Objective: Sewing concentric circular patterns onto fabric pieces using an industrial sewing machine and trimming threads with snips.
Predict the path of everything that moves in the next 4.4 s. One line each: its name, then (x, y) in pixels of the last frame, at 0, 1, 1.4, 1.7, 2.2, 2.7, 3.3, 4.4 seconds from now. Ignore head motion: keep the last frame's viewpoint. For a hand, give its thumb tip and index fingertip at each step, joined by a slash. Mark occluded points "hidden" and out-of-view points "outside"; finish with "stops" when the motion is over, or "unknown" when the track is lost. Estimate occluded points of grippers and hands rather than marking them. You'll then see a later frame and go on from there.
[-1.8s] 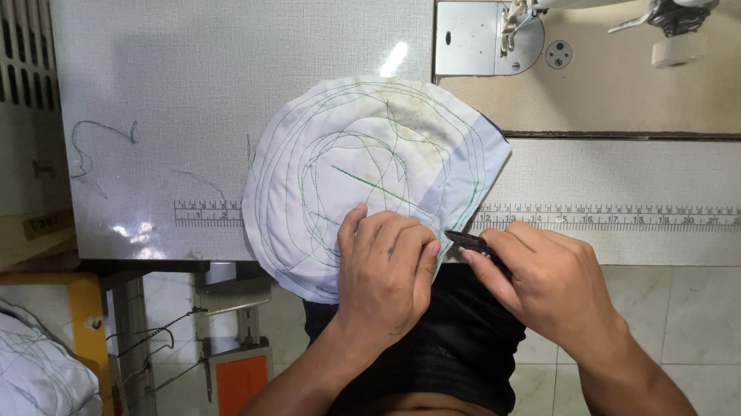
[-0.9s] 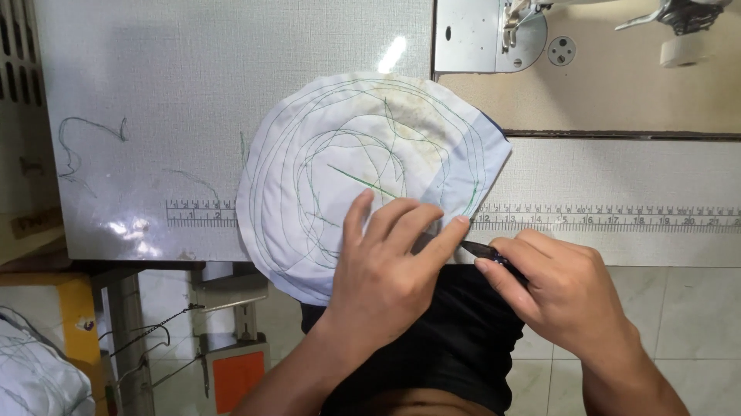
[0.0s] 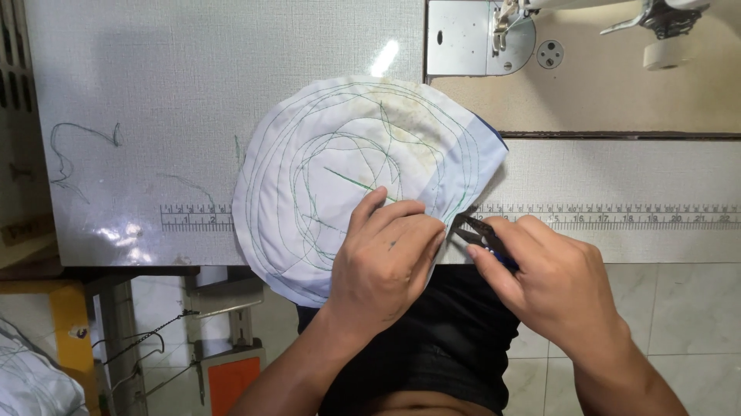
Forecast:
dark blue thread snips: (483, 236) (496, 216) (506, 204) (502, 209) (489, 210) (493, 218) (481, 236) (482, 234)
left hand: (440, 229)/(436, 235) (442, 225)/(443, 232) (443, 227)/(443, 232) (460, 203)/(452, 205) (455, 204)/(448, 213) (451, 205)/(452, 204) (449, 205)/(449, 214) (449, 204)/(450, 214)
right hand: (476, 247)/(488, 230) (489, 221)/(506, 214) (494, 209)/(506, 201) (490, 217)/(502, 204) (481, 212)/(493, 209) (479, 222)/(487, 216) (473, 248)/(499, 253) (474, 245)/(506, 253)

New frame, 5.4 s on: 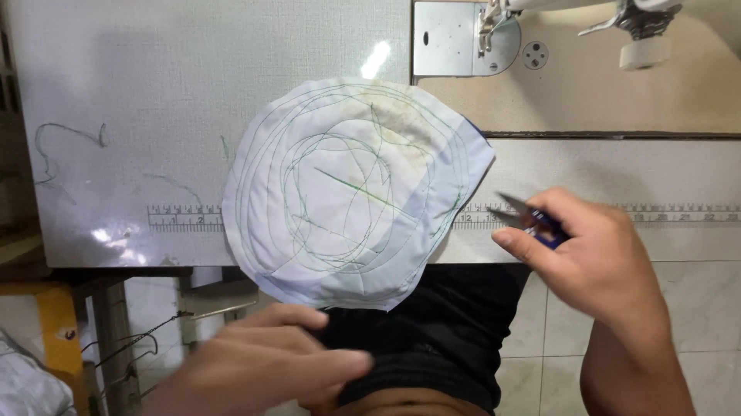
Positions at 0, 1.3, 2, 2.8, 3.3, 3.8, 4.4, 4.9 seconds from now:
round stitched pale blue fabric piece: (351, 194) (376, 208) stops
dark blue thread snips: (530, 217) (528, 176) (478, 191) (481, 194) (479, 196) (480, 197) (482, 198) (467, 194)
left hand: (312, 399)/(363, 348) (386, 182)/(377, 151) (428, 154)/(431, 154) (445, 159)/(439, 158) (444, 159)/(440, 156) (402, 123)/(411, 124) (429, 163)/(430, 158) (431, 162)/(437, 160)
right hand: (497, 239)/(525, 235) (513, 181)/(505, 156) (467, 197)/(467, 168) (469, 197)/(473, 182) (469, 197)/(472, 185) (468, 197)/(470, 188) (466, 197)/(470, 188) (450, 195)/(453, 183)

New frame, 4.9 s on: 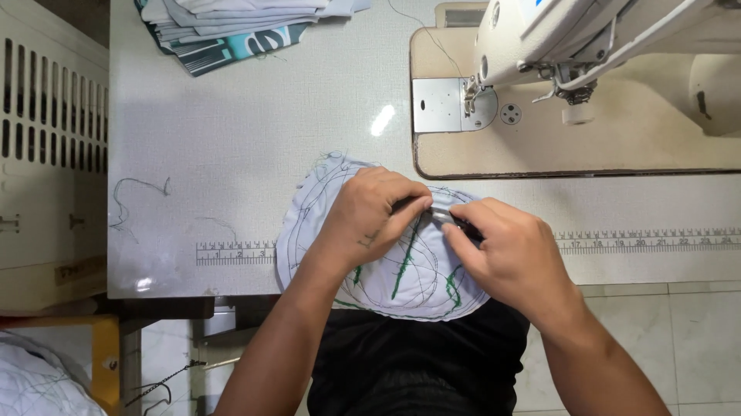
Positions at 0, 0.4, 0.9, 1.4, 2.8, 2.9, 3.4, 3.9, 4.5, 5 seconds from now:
dark blue thread snips: (462, 224) (457, 223) (456, 226) (455, 225) (373, 175) (374, 175) (379, 172) (376, 171) (380, 172) (362, 196)
left hand: (429, 199)/(434, 198) (428, 197)/(431, 198) (301, 164)/(293, 135) (347, 144)/(352, 146) (325, 130)/(333, 134) (319, 128)/(328, 129) (323, 154)/(330, 133) (329, 141)/(333, 140) (231, 147)/(213, 125) (308, 205)/(306, 203)
right hand: (447, 226)/(449, 216) (442, 224)/(442, 215) (444, 226)/(444, 216) (444, 230)/(445, 216) (366, 179)/(372, 169) (368, 180)/(372, 169) (371, 176)/(373, 167) (370, 175)/(375, 165) (372, 181)/(379, 168) (354, 207)/(352, 183)

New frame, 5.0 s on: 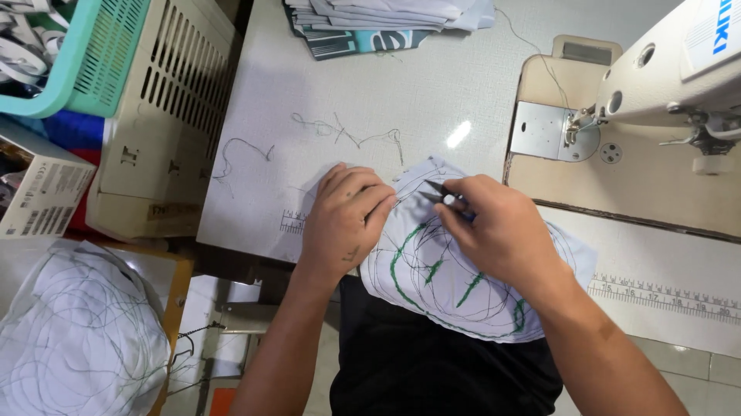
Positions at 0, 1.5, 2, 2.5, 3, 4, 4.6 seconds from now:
round stitched pale blue fabric piece: (463, 257) (473, 254) (474, 252) (455, 234) (478, 226) (539, 243) (549, 229)
dark blue thread snips: (452, 199) (438, 192) (455, 190) (620, 259) (630, 255) outside outside
left hand: (395, 196)/(392, 194) (389, 230)/(395, 218) (409, 251)/(409, 231) (491, 360)/(501, 285) (567, 404)/(580, 393) (542, 191)/(522, 187) (538, 213)/(547, 154)
right hand: (441, 207)/(444, 185) (428, 198)/(431, 182) (441, 193)/(442, 175) (626, 252)/(612, 227) (633, 253)/(631, 235) (687, 266)/(679, 198) (552, 224)/(576, 162)

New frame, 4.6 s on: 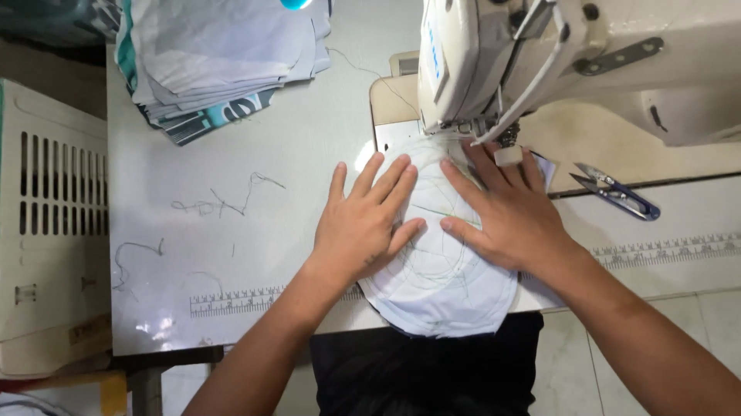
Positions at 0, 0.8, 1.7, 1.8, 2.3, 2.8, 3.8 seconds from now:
round stitched pale blue fabric piece: (446, 237) (449, 245) (452, 257) (451, 256) (453, 227) stops
left hand: (425, 228)/(413, 173) (430, 240)/(417, 182) (448, 244)/(434, 180) (446, 244)/(432, 180) (448, 219)/(429, 150) (446, 216)/(425, 141) (447, 213)/(423, 139)
right hand: (446, 231)/(446, 170) (453, 240)/(446, 183) (444, 228)/(442, 173) (443, 224)/(441, 172) (447, 194)/(455, 139) stops

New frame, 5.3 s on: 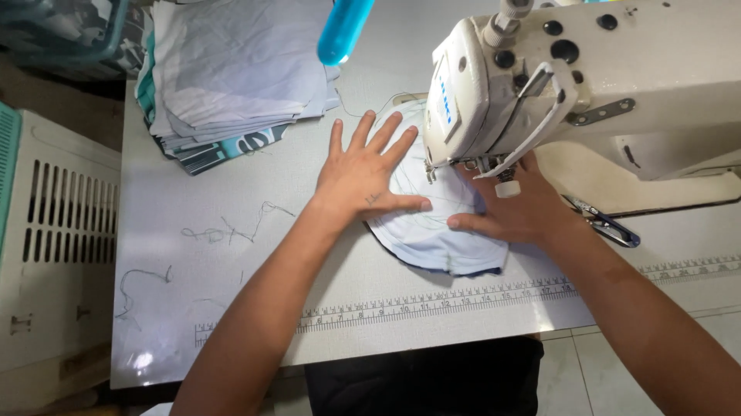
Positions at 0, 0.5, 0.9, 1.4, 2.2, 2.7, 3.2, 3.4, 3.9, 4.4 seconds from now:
round stitched pale blue fabric piece: (440, 191) (430, 186) stops
left hand: (432, 206)/(413, 131) (447, 221)/(406, 167) (445, 226)/(405, 162) stops
right hand: (443, 224)/(460, 165) (439, 238)/(457, 161) (444, 245)/(453, 166) (446, 238)/(455, 164) stops

